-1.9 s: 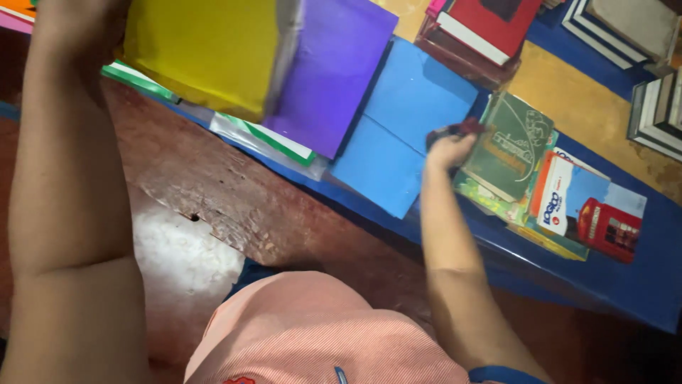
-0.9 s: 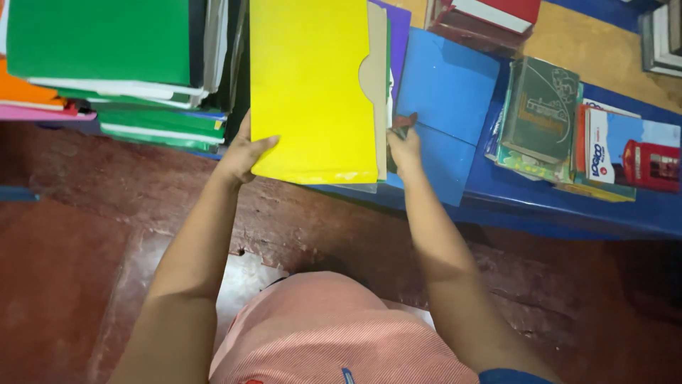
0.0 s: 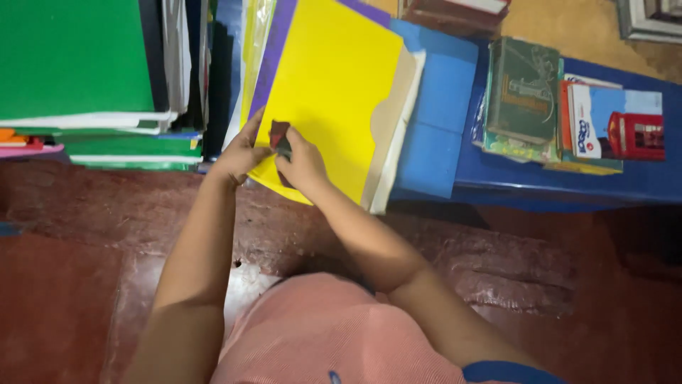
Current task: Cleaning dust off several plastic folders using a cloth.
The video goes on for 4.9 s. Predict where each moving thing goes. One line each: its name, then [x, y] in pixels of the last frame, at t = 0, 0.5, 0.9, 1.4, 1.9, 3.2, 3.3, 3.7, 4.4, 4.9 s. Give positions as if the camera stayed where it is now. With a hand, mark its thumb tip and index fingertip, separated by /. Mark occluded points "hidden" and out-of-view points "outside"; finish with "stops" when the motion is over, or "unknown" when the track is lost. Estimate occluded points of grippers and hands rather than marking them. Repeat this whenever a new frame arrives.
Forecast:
yellow plastic folder: [332, 101] [301, 103] [299, 99] [300, 97] [298, 107] [294, 107] [295, 106] [293, 106] [294, 104] [298, 109]
dark red and gray cloth: [281, 144] [414, 117] [364, 116] [363, 114] [295, 177] [367, 79] [345, 92] [340, 28] [304, 90] [328, 142]
left hand: [271, 150]/[260, 106] [239, 149]/[228, 106] [232, 140]/[232, 127] [193, 166]/[222, 167] [313, 195]/[294, 186] [304, 191]/[262, 192] [309, 195]/[264, 191] [303, 199]/[267, 192] [301, 198]/[266, 195] [307, 198]/[271, 197]
right hand: [279, 160]/[284, 141] [433, 104]/[431, 112] [371, 94]/[376, 95] [363, 112]/[387, 106] [310, 191]/[302, 171] [350, 96]/[355, 84] [336, 101]/[337, 83] [324, 44]/[324, 26] [297, 107]/[294, 95] [322, 157]/[317, 153]

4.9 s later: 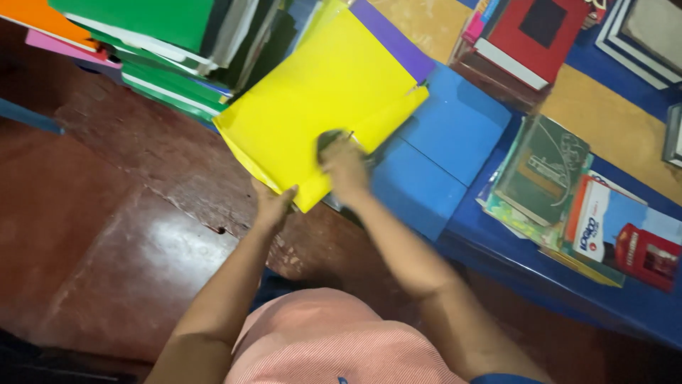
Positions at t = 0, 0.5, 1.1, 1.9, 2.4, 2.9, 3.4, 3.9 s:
yellow plastic folder: [320, 109] [319, 113] [339, 102] [378, 107] [413, 139] [466, 165] [439, 153] [429, 149]
dark red and gray cloth: [335, 147] [424, 137] [382, 166] [362, 186] [469, 180] [530, 185] [502, 159] [485, 135]
left hand: [297, 190]/[266, 177] [289, 183]/[255, 168] [299, 173]/[267, 155] [319, 169]/[297, 153] [376, 214]/[348, 188] [405, 223]/[398, 222] [362, 194]/[363, 199] [366, 191]/[359, 194]
right hand: [324, 158]/[321, 153] [425, 138]/[435, 127] [407, 142]/[404, 152] [431, 149]/[409, 149] [470, 158]/[477, 162] [518, 173]/[546, 162] [494, 155]/[509, 142] [479, 150]/[487, 140]

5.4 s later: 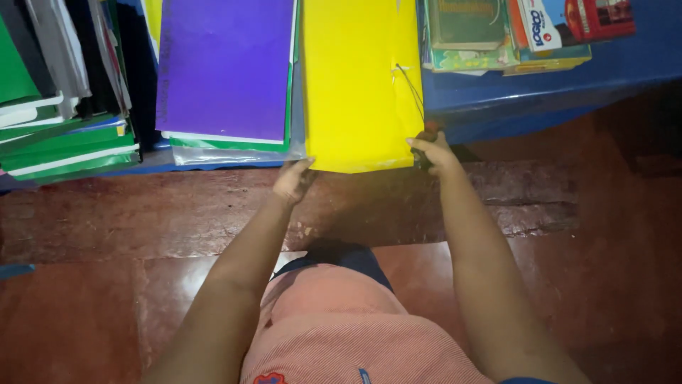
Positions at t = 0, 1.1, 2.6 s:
yellow plastic folder: [360, 77] [363, 96] [415, 119]
dark red and gray cloth: [426, 147] [434, 160] [504, 197]
left hand: [312, 155]/[302, 151] [338, 163]/[300, 158] [397, 208]/[369, 197]
right hand: [405, 140]/[431, 134] [408, 158]/[429, 142] [484, 182]/[491, 149]

